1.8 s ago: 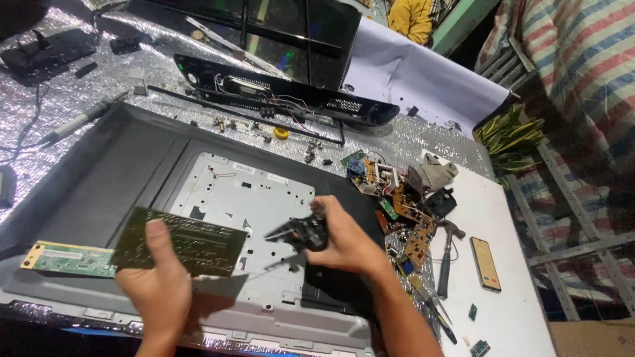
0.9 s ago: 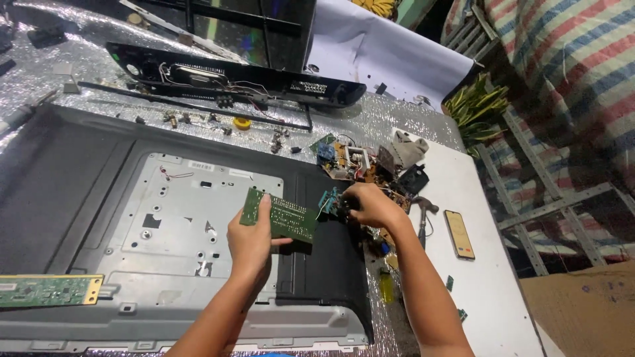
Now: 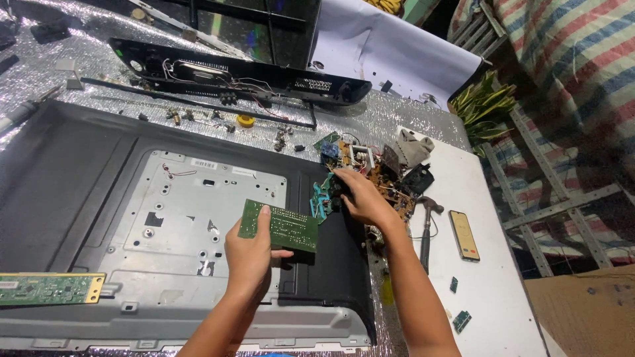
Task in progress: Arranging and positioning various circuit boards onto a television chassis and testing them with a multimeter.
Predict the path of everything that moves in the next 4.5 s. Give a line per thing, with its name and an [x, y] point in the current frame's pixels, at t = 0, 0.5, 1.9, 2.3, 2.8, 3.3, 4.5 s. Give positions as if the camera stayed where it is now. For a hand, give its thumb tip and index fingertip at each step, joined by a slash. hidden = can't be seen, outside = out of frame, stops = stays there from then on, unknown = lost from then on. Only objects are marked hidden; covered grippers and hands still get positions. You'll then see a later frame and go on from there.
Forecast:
brown circuit board with green underside: [279, 226] [276, 232] [262, 233] [264, 234] [264, 235] [266, 236] [278, 239]
left hand: [266, 211]/[274, 221] [263, 216]/[272, 226] [246, 218]/[256, 230] [249, 219]/[257, 231] [250, 220]/[259, 232] [250, 221]/[260, 234] [262, 225]/[273, 233]
right hand: [346, 199]/[336, 169] [347, 210]/[341, 177] [339, 213]/[337, 176] [338, 211]/[337, 183] [339, 209]/[337, 181] [340, 213]/[338, 182] [319, 264]/[319, 225]

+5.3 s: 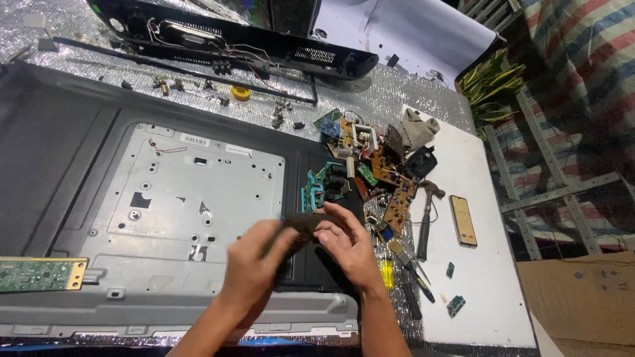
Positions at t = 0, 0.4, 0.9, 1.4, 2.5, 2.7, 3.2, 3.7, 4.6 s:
brown circuit board with green underside: [303, 224] [331, 253] [339, 250] [336, 254] [269, 158] [258, 155] [242, 168] [236, 182] [246, 189]
left hand: [291, 238]/[289, 225] [331, 291]/[326, 260] [327, 278]/[331, 263] [321, 285]/[324, 270] [189, 306]/[185, 301] [185, 314]/[181, 307] [174, 328]/[169, 322] [180, 336]/[177, 327] [173, 336]/[168, 327]
right hand: [321, 239]/[324, 205] [334, 233]/[331, 206] [351, 233]/[346, 209] [344, 235]/[344, 215] [294, 168]/[290, 170] [284, 167]/[281, 167] [275, 179]/[269, 184] [270, 199]/[285, 175] [274, 215]/[274, 161]

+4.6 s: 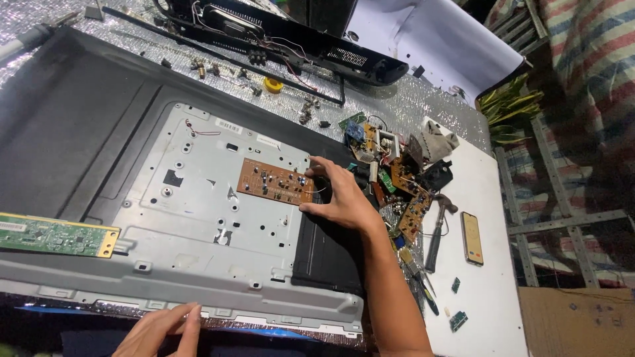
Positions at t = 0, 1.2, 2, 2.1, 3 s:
teal circuit board with black components: [351, 171] [342, 184] stops
right hand: [303, 211]/[310, 158] [354, 217]/[364, 160] [360, 194]/[368, 163] [360, 197]/[374, 156] [361, 204]/[374, 161]

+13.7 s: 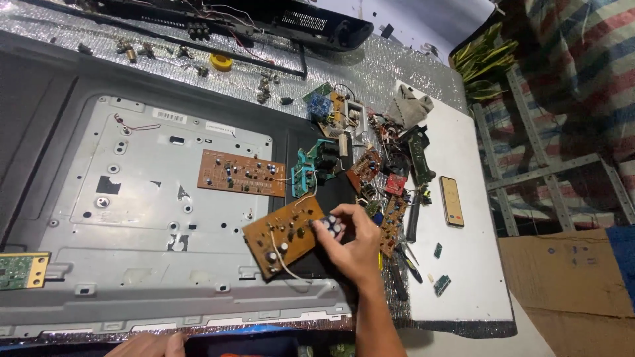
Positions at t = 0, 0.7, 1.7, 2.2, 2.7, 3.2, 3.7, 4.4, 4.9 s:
brown circuit board with green underside: [242, 174] [242, 174] [242, 174] [242, 174] [242, 174] [242, 174] [242, 174] [233, 176] [233, 188]
brown circuit board with four large capacitors and loose wires: [288, 235] [216, 246] [222, 241] [229, 241] stops
left hand: [174, 332]/[176, 355] [165, 336]/[172, 343] [161, 331]/[167, 348] [161, 331]/[168, 344] [160, 331]/[166, 343] [161, 328]/[167, 344] [158, 329]/[166, 345] [150, 332]/[158, 349] [151, 330]/[158, 342]
right hand: [317, 225]/[333, 211] [236, 258]/[260, 254] [245, 276]/[263, 247] [262, 275]/[269, 245] [271, 273]/[275, 244] [269, 274]/[274, 244] [289, 239]/[293, 200] [266, 206]/[267, 155] [270, 215]/[267, 169]

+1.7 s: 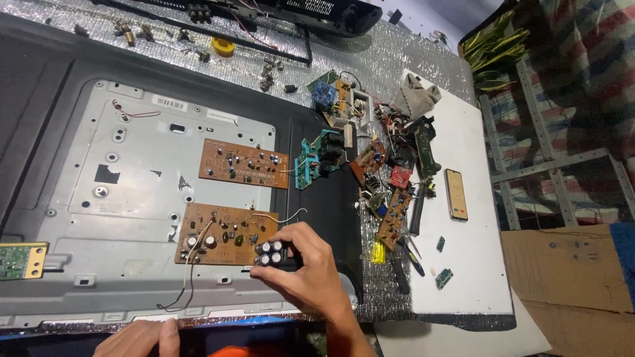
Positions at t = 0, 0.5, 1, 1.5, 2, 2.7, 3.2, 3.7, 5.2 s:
brown circuit board with green underside: [244, 164] [244, 164] [244, 164] [244, 164] [244, 164] [241, 169] [242, 182] [241, 183] [247, 180]
brown circuit board with four large capacitors and loose wires: [230, 236] [237, 236] [239, 240] [239, 238] [238, 235] [238, 235] [238, 235] [238, 235] [246, 233]
left hand: [167, 322]/[173, 338] [167, 322]/[174, 335] [166, 322]/[171, 334] [167, 319]/[173, 336] [165, 320]/[172, 336] [157, 323]/[164, 340] [157, 321]/[165, 333] [156, 323]/[167, 328] [206, 203]/[197, 184]
right hand: [253, 272]/[271, 243] [269, 271]/[278, 241] [278, 269]/[284, 240] [276, 270]/[282, 240] [298, 236]/[303, 196] [274, 200]/[277, 148] [278, 210]/[277, 162] [279, 211]/[277, 163] [295, 227]/[290, 204]

